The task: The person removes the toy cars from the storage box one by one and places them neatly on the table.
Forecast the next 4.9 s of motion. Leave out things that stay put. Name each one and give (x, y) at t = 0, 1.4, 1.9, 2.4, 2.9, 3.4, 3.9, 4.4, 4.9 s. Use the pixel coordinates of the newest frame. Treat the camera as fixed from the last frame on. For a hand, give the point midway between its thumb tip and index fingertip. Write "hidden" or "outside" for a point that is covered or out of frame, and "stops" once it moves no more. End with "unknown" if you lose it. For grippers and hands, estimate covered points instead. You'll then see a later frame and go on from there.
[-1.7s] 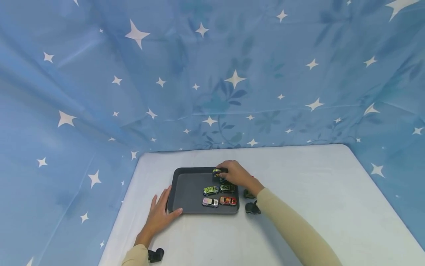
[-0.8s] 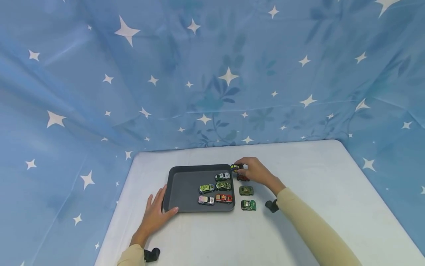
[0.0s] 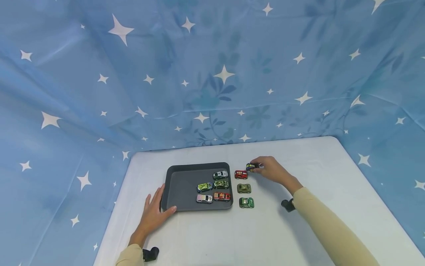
black and yellow toy car: (253, 166) (260, 174) stops
right hand: (255, 168) (263, 174) (261, 174) (254, 163) (236, 161) (220, 166) (208, 172) (203, 182) (203, 187)

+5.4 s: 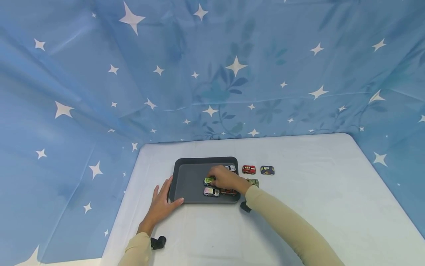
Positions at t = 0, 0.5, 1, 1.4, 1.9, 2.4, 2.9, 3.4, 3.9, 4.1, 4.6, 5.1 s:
lime green toy car: (211, 180) (210, 181) (212, 177) (221, 171) (235, 166) (249, 167) (263, 174) (269, 180) stops
right hand: (212, 182) (210, 182) (213, 177) (221, 172) (235, 167) (250, 169) (265, 175) (271, 181) (272, 183) (273, 183) (272, 184) (271, 178)

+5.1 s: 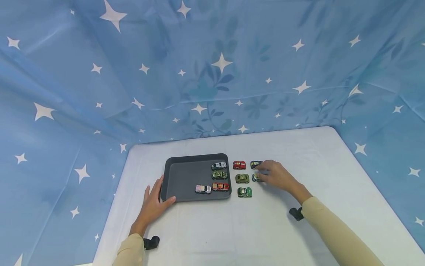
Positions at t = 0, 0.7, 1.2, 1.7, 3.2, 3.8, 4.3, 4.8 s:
white and pink toy car: (203, 189) (203, 189) (203, 189) (203, 189) (201, 189) (207, 184) (224, 180) (244, 179)
right hand: (260, 173) (241, 165) (223, 166) (207, 174) (199, 190) (206, 185) (224, 181) (246, 181)

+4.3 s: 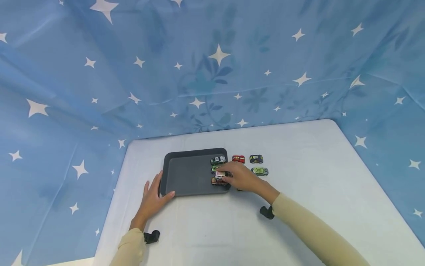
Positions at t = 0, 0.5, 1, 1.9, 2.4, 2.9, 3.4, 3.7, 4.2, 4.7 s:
white and pink toy car: (222, 175) (243, 174) (258, 177) (263, 184) stops
right hand: (223, 176) (245, 176) (259, 178) (264, 185) (264, 187) (263, 182) (251, 169) (235, 161) (220, 156) (217, 156)

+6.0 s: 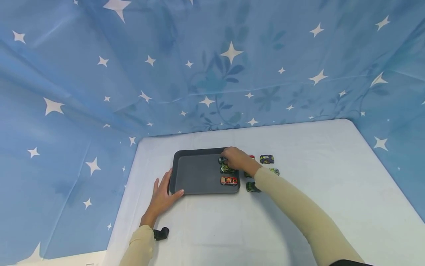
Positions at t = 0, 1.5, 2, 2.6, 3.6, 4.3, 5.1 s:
white and black toy car: (224, 160) (235, 151) (244, 150) (255, 150) (271, 151) (284, 153) (287, 158)
right hand: (226, 160) (236, 152) (244, 152) (255, 151) (273, 152) (286, 155) (290, 159)

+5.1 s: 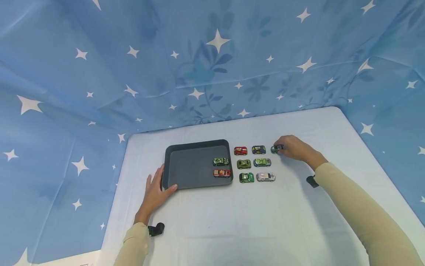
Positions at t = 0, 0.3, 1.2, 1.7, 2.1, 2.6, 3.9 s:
right hand: (281, 150) (281, 150) (275, 141) (261, 137) (243, 140) (224, 147) (219, 161)

